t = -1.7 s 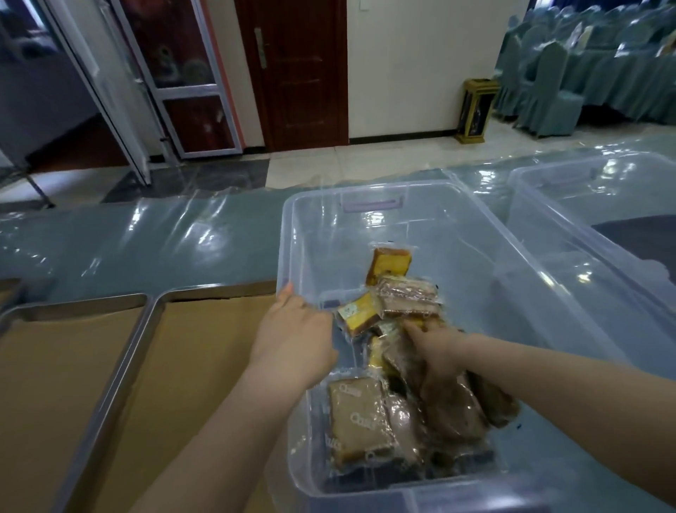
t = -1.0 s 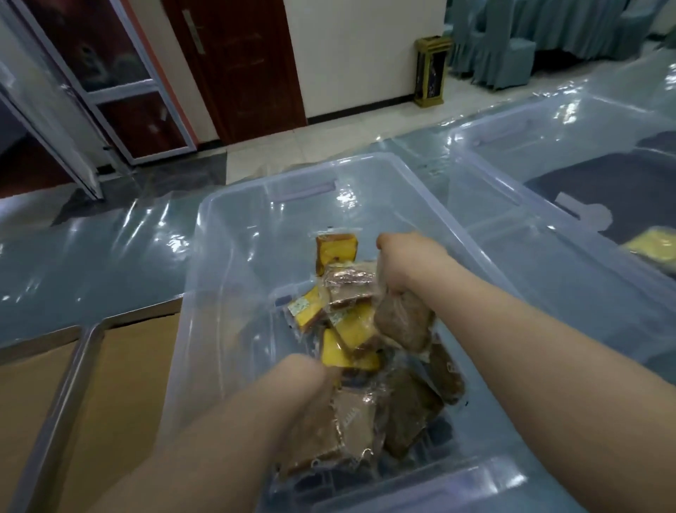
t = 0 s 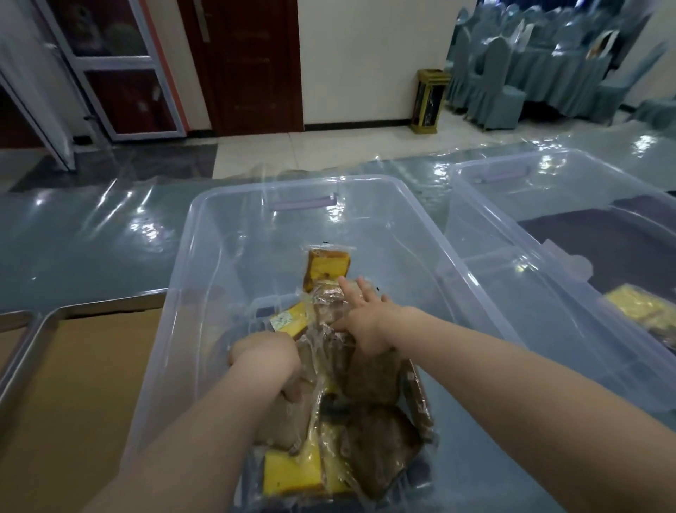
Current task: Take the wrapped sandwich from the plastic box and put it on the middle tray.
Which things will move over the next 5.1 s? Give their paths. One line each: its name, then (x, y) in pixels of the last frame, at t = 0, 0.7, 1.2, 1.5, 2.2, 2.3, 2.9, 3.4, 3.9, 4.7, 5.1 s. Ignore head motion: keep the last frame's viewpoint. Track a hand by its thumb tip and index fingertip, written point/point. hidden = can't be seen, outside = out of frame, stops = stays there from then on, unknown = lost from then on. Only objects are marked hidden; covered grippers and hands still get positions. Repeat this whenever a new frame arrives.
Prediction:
bunch of wrapped brown sandwiches: (361, 354) (347, 332) (342, 313) (368, 290) (376, 314) (375, 311) (341, 272) (235, 195) outside outside outside
bunch of wrapped brown sandwiches: (287, 407) (285, 389) (284, 373) (276, 369) (326, 388) (326, 389) (283, 329) outside hidden outside outside
left hand: (297, 397)/(276, 360) (266, 359)/(268, 353) (278, 352)/(267, 338) (281, 347)/(267, 332) (338, 390)/(337, 360) (337, 391)/(337, 359) (297, 329)/(268, 307) (80, 257)/(43, 237) outside outside outside
right hand: (368, 336)/(329, 319) (338, 337)/(327, 302) (349, 295)/(332, 288) (365, 250)/(346, 253) (372, 283)/(357, 286) (375, 282)/(358, 285) (358, 247)/(330, 242) (199, 195)/(137, 150) outside outside outside

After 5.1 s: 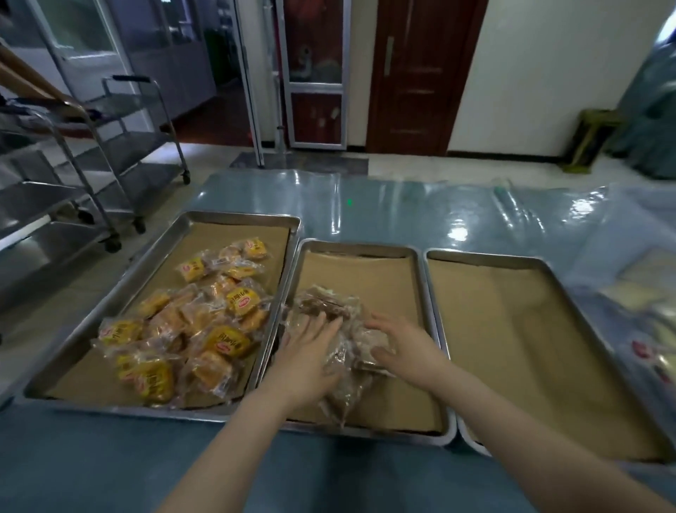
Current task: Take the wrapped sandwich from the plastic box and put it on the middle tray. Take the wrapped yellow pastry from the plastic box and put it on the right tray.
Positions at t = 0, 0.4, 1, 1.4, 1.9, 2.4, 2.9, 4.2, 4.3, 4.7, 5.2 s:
bunch of wrapped brown sandwiches: (357, 336) (328, 337) (328, 337) (328, 337) (328, 337) (328, 337) (328, 337) hidden hidden hidden hidden
bunch of wrapped brown sandwiches: (322, 360) (541, 345) (541, 345) (541, 345) (541, 345) (541, 345) (541, 345) (541, 345) (541, 345) (541, 345) hidden
wrapped dark brown sandwiches: outside outside outside outside outside outside outside (363, 334) (366, 335) (370, 326) (370, 326)
left hand: (346, 364)/(339, 307) (427, 384)/(436, 335) outside outside outside outside outside (383, 332)/(389, 313) (378, 331)/(381, 312) (504, 272)/(509, 247) outside
right hand: (370, 348)/(360, 319) (466, 392)/(451, 349) outside outside outside outside outside (412, 308)/(396, 300) (410, 305)/(396, 299) (563, 261)/(546, 252) outside

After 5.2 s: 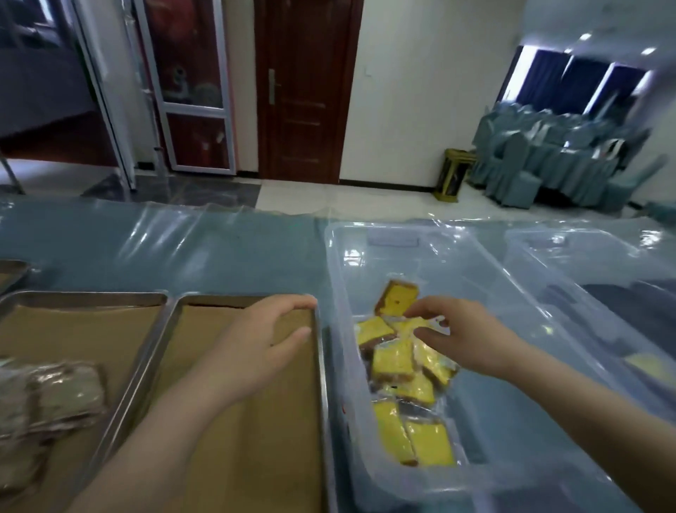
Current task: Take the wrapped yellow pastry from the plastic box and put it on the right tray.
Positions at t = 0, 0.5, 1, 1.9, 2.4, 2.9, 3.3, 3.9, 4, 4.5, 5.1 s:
bunch of wrapped yellow pastries: (410, 365) (418, 358) (418, 357) (403, 382) (421, 343) (411, 359) (417, 387) (416, 380) (424, 374) (478, 369) (474, 359)
bunch of wrapped yellow pastries: (373, 331) (373, 331) (373, 331) (373, 331) (373, 331) (380, 342) (386, 352) (378, 368) (383, 361) (406, 413) (412, 490)
left hand: (309, 328)/(323, 302) (400, 327)/(392, 302) (393, 324)/(387, 317) (388, 326)/(384, 319) (383, 326)/(379, 321) (417, 320)/(410, 317) (392, 356)/(386, 343) (393, 375)/(363, 346) (394, 366)/(373, 342) (401, 409)/(408, 389) (403, 477)/(418, 451)
right hand: (413, 331)/(403, 317) (405, 331)/(423, 330) (430, 330)/(430, 326) (398, 385)/(397, 355) (422, 348)/(417, 320) (415, 370)/(412, 326) (424, 394)/(418, 341) (431, 380)/(430, 348) (439, 372)/(433, 348) (480, 377)/(483, 349) (477, 361)/(482, 337)

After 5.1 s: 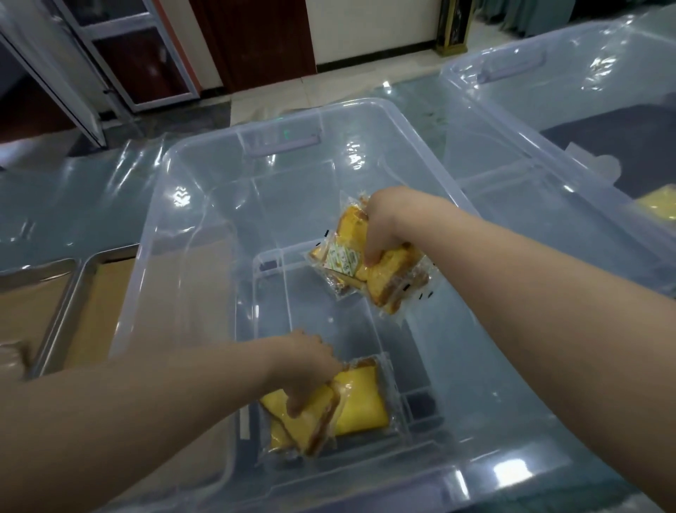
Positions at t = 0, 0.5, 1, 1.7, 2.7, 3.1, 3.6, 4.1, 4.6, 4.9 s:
bunch of wrapped yellow pastries: (372, 262) (365, 261) (357, 266) (360, 282) (340, 272) (308, 210) (271, 115) outside (115, 350) (139, 381)
bunch of wrapped yellow pastries: (306, 413) (349, 401) (337, 362) (297, 309) (283, 281) (261, 234) (164, 143) outside (33, 397) (21, 428)
left hand: (292, 404)/(325, 370) (342, 409)/(365, 367) (330, 361)/(352, 310) (282, 282)/(293, 282) (267, 252)/(280, 253) (264, 207)/(272, 203) (173, 117)/(198, 115) outside (28, 369)/(51, 325) (56, 355)/(60, 303)
right hand: (363, 266)/(372, 234) (383, 233)/(375, 228) (370, 252)/(370, 249) (362, 289)/(366, 273) (330, 274)/(336, 251) (316, 208)/(310, 192) (279, 148)/(272, 95) outside (109, 349)/(76, 304) (87, 333)/(77, 292)

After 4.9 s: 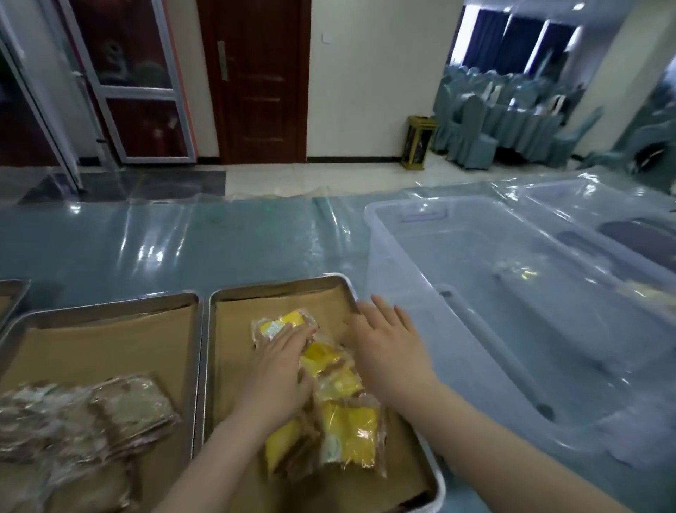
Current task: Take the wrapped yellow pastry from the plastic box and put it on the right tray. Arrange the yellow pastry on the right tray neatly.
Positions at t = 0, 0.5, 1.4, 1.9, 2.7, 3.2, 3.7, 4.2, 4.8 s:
wrapped yellow pastry: hidden hidden (253, 431) (247, 448) (261, 485) (284, 488) (280, 501) stops
wrapped yellow pastry: hidden hidden (307, 428) (302, 439) (329, 383) (338, 369) (342, 472) (326, 430) (349, 477)
wrapped yellow pastry: hidden hidden hidden (414, 457) (414, 457) (414, 457) (388, 419) (374, 399) (358, 399)
left hand: (304, 367)/(315, 319) (360, 354)/(364, 314) (284, 487)/(275, 435) (277, 488)/(243, 446) (224, 481)/(238, 461) (295, 495)/(274, 445) (292, 506)/(268, 458) (297, 507)/(271, 458) (293, 501)/(267, 455)
right hand: (361, 344)/(345, 310) (439, 329)/(440, 272) (304, 418)/(310, 404) (315, 421)/(308, 395) (354, 368)/(344, 360) (366, 366)/(355, 352) (345, 458)/(342, 407) (330, 459)/(319, 383) (357, 499)/(339, 454)

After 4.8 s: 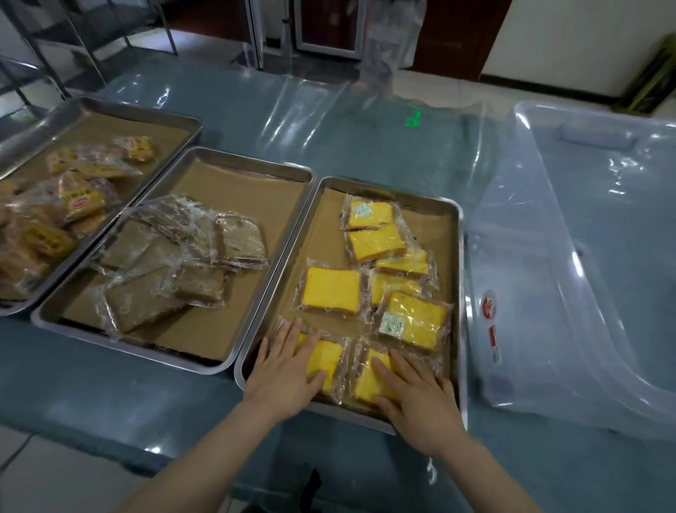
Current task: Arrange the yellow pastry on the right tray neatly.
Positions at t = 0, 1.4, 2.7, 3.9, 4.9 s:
wrapped yellow pastry: (320, 362) (310, 377) stops
wrapped yellow pastry: (377, 378) (393, 399) stops
wrapped yellow pastry: (332, 289) (341, 294) (324, 305) (330, 323) (330, 323)
wrapped yellow pastry: (413, 319) (402, 347) (411, 322) (403, 324) (403, 324)
wrapped yellow pastry: (376, 242) (376, 242) (376, 242) (369, 210) (330, 250)
wrapped yellow pastry: (407, 261) (407, 261) (407, 261) (388, 172) (397, 178)
left hand: (324, 364)/(316, 322) (332, 317)/(327, 275) (366, 347)/(369, 305) (377, 263)/(383, 228) (381, 289)/(400, 276)
right hand: (374, 394)/(375, 353) (399, 361)/(393, 352) (355, 349)/(373, 304) (388, 267)/(397, 249) (421, 239)/(427, 223)

